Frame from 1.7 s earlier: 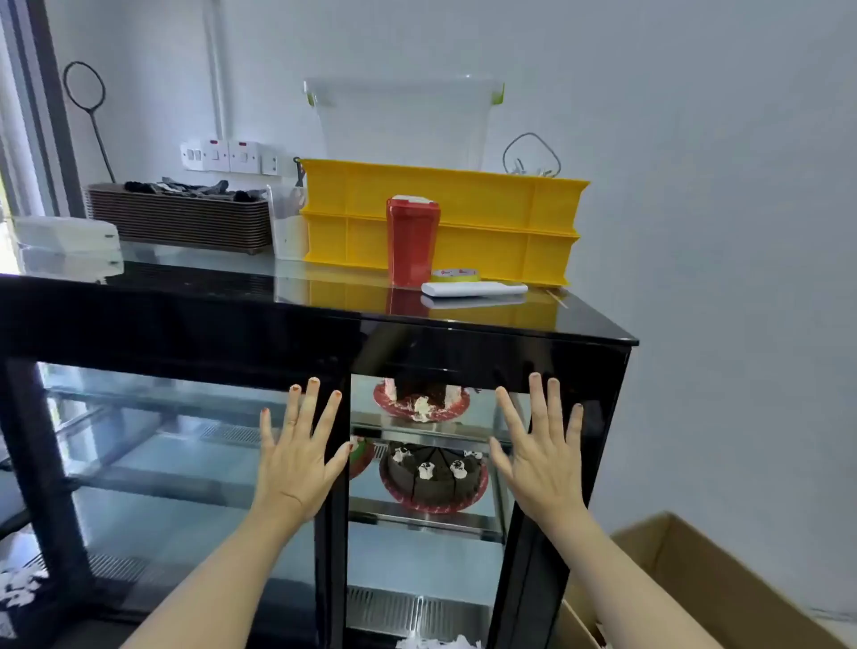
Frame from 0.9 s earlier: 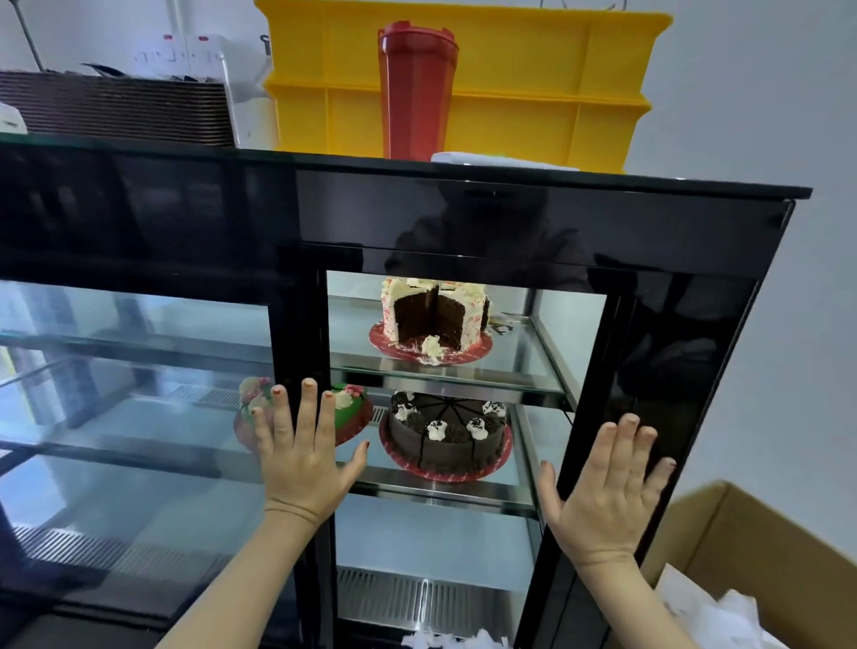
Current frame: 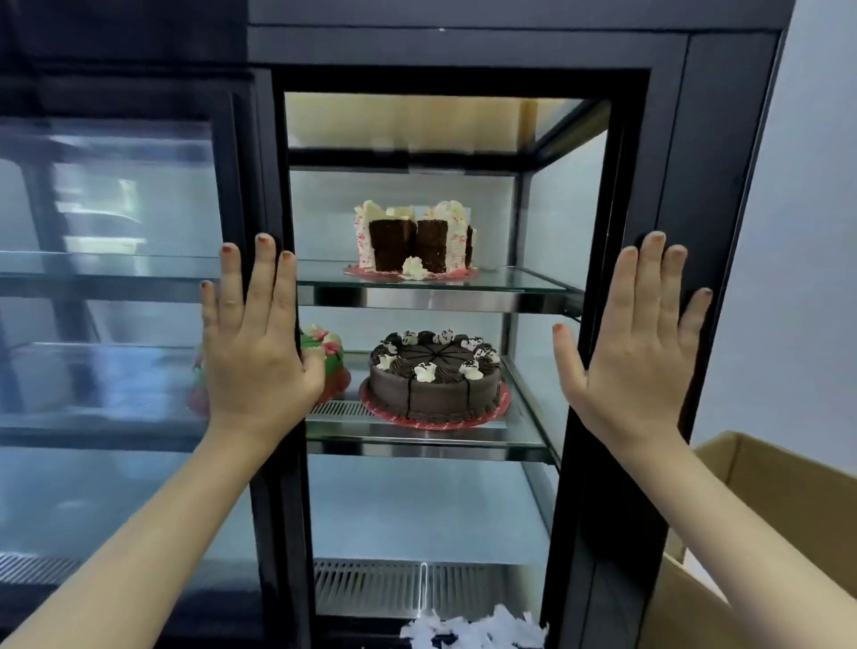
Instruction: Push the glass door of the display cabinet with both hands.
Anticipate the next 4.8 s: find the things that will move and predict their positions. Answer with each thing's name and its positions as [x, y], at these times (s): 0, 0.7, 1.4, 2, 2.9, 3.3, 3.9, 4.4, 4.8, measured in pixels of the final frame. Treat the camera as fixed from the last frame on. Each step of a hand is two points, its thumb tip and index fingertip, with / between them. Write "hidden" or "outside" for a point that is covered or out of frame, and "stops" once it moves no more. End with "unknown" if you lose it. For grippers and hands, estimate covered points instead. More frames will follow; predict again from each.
black-framed sliding glass door: [120, 361] [120, 361] [120, 361] [136, 391] [249, 414] [270, 412] [283, 417] stops
left hand: [300, 333]/[280, 243] [325, 327]/[279, 244] [309, 434]/[254, 386] [314, 450]/[266, 405] [438, 475]/[391, 409] [458, 474]/[410, 411] [464, 476]/[418, 411] [468, 479]/[427, 414] [468, 477]/[419, 414]
right hand: [569, 313]/[642, 243] [572, 313]/[641, 241] [567, 443]/[615, 393] [559, 488]/[606, 431] [575, 493]/[605, 434] stops

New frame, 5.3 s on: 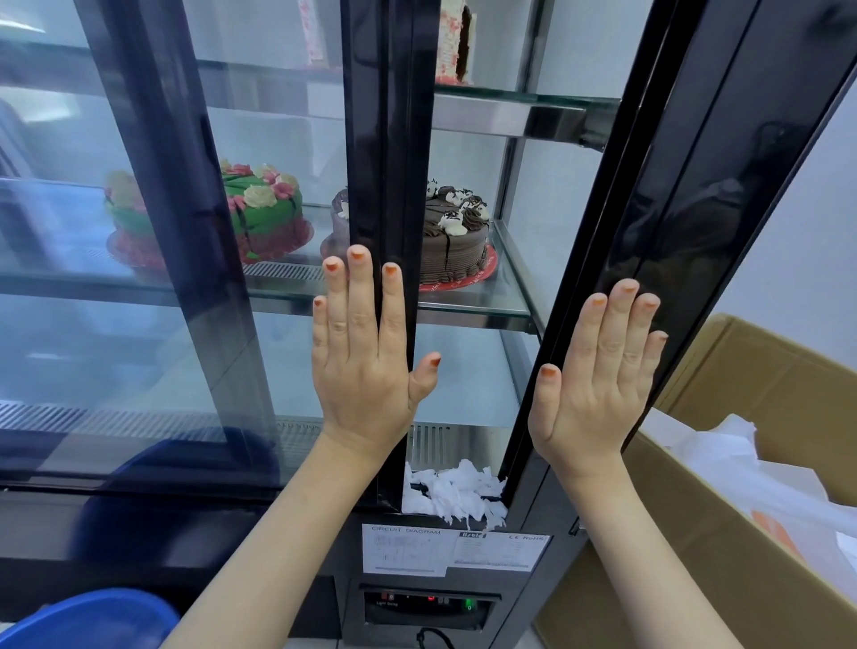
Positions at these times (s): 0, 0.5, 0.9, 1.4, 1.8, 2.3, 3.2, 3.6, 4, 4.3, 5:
black-framed sliding glass door: [188, 248] [172, 249] [156, 249] [127, 248] [90, 246] [61, 234] outside stops
left hand: [433, 340]/[382, 256] [415, 336]/[358, 251] [402, 333]/[341, 250] [368, 326]/[309, 246] [338, 326]/[276, 241] [292, 311]/[236, 242] [248, 298]/[198, 234] [247, 309]/[195, 241] [249, 318]/[208, 244] [243, 328]/[183, 260] [64, 335]/outside
right hand: [560, 357]/[610, 290] [560, 356]/[609, 290] [559, 357]/[609, 292] [559, 358]/[610, 291] [545, 342]/[613, 291] [546, 340]/[611, 291] [560, 340]/[616, 291] [580, 358]/[603, 294] [549, 364]/[590, 299] [519, 360]/[574, 298] [176, 430]/[121, 376]

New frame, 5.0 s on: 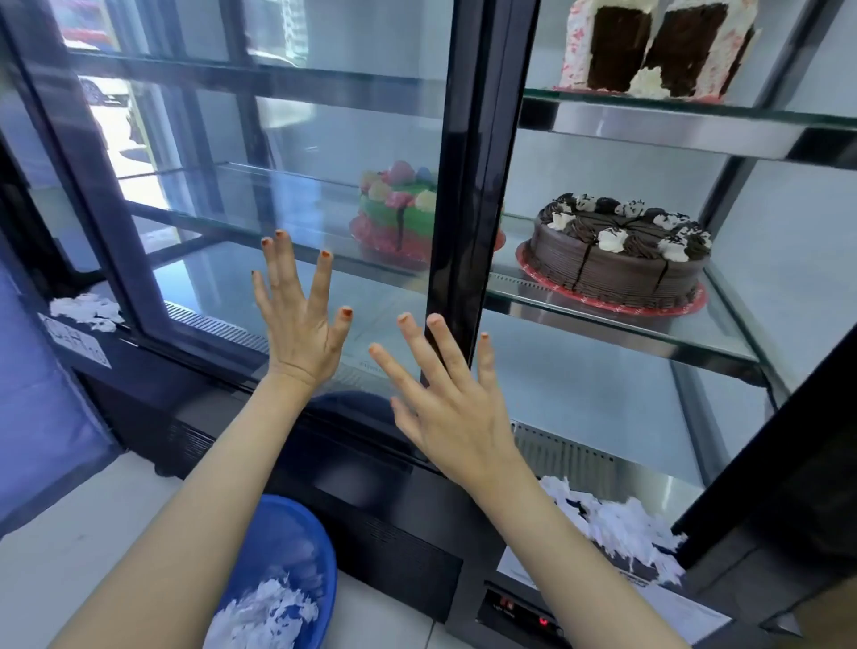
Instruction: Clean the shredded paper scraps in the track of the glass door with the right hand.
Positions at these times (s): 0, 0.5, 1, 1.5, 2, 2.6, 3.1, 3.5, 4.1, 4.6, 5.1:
black-framed sliding glass door: [268, 207] [268, 207] [268, 207] [268, 207] [268, 207] [268, 207] [268, 207] [268, 207] [268, 207] [298, 276] [315, 286]
blue plastic bucket: [254, 589] [254, 589] [254, 589] [254, 589] [259, 628] [296, 639] [300, 641] outside outside outside outside
left hand: [350, 294]/[323, 234] [345, 304]/[324, 243] [344, 302]/[330, 243] [343, 304]/[317, 248] [345, 308]/[323, 253] [347, 307]/[325, 251] [344, 305]/[321, 250] [345, 305]/[321, 251] [344, 306]/[321, 253] [356, 308]/[332, 253] [377, 313]/[356, 256]
right hand: [402, 388]/[382, 334] [388, 461]/[381, 410] outside/[291, 598] [298, 646]/[303, 618] outside/[340, 636] outside outside outside outside outside outside

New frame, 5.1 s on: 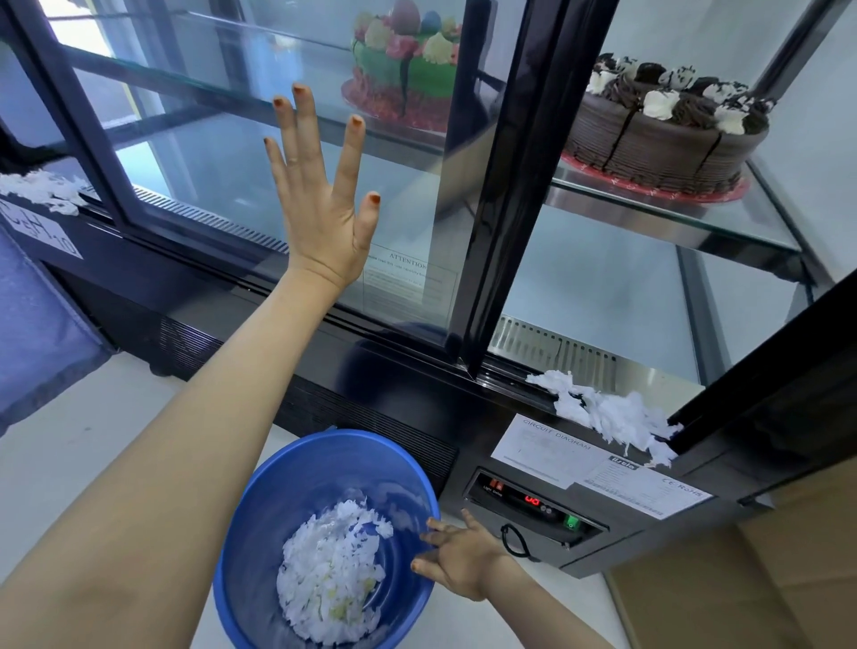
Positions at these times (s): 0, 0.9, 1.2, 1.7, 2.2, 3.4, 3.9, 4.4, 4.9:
black-framed sliding glass door: [303, 147] [320, 140] stops
blue plastic bucket: [327, 549] [346, 525] stops
white paper scrap: [546, 381] [546, 381] [546, 381] [538, 379] [549, 343] hidden hidden hidden hidden
white paper scrap: hidden hidden hidden hidden hidden hidden [611, 403] [628, 382] [444, 445]
left hand: [380, 176]/[353, 93] [397, 180]/[376, 103] [394, 184]/[371, 108] [395, 185]/[376, 111] [391, 185]/[370, 109] [384, 183]/[363, 108] stops
right hand: [411, 557]/[411, 551] [531, 434]/[512, 407] [579, 368]/[559, 343] [529, 383]/[529, 370] [557, 334]/[547, 327] [628, 430]/[615, 401] [616, 438]/[610, 422] [649, 393]/[641, 379] [459, 448]/[445, 439]

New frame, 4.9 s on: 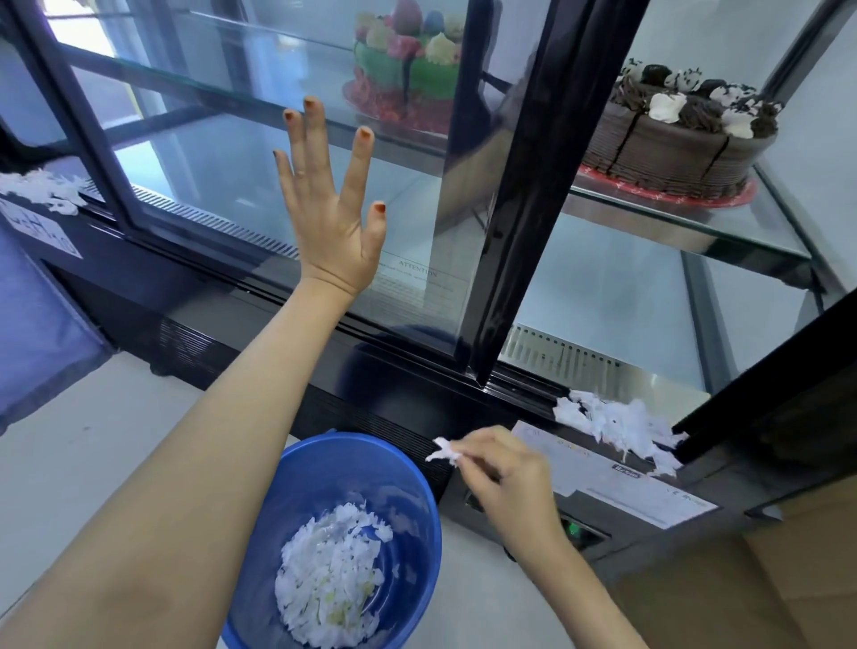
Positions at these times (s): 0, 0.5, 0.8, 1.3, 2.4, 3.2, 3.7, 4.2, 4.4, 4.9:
white paper scrap: [569, 415] [569, 415] [569, 415] [566, 413] [498, 414] hidden hidden hidden hidden hidden
long white paper scrap: hidden hidden hidden hidden hidden [585, 413] [584, 409] [585, 405] [589, 392] [443, 449]
right hand: [458, 456]/[444, 446] [475, 465]/[460, 429] [603, 410]/[585, 381] [570, 425]/[557, 400] [504, 403]/[489, 400] [591, 400]/[584, 374] [603, 427]/[584, 418] [596, 406]/[590, 398] [604, 391]/[597, 381] [453, 440]/[443, 435]

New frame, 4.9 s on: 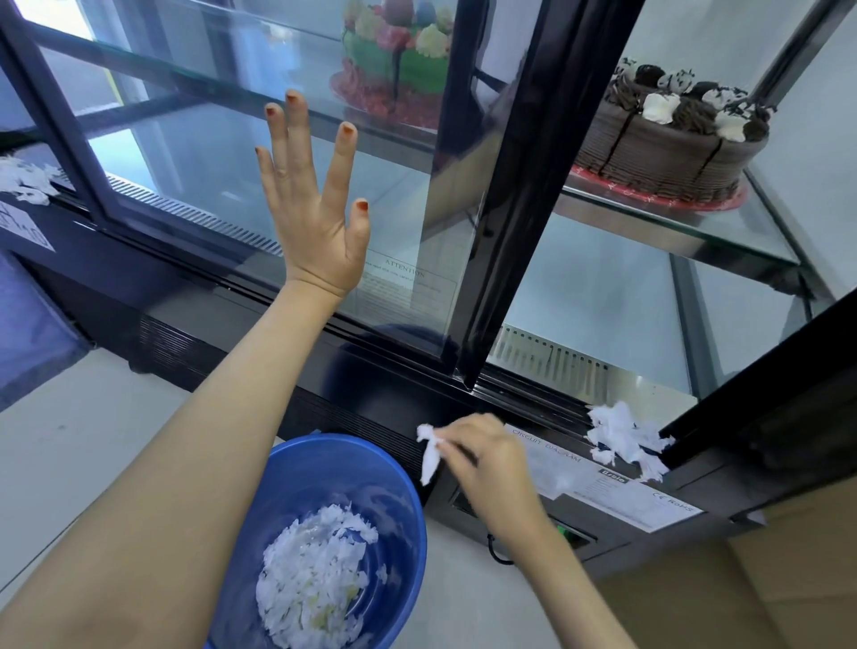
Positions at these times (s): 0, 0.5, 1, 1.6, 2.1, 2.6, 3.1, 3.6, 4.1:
white paper scrap: hidden hidden [604, 430] [599, 426] [601, 414] [520, 395] [375, 491] hidden hidden
right hand: [440, 444]/[429, 439] [411, 466]/[395, 440] [628, 443]/[632, 415] [607, 434]/[602, 434] [613, 430]/[603, 424] [536, 397]/[530, 385] [380, 474]/[371, 468] [395, 462]/[379, 444] [611, 414]/[608, 389]

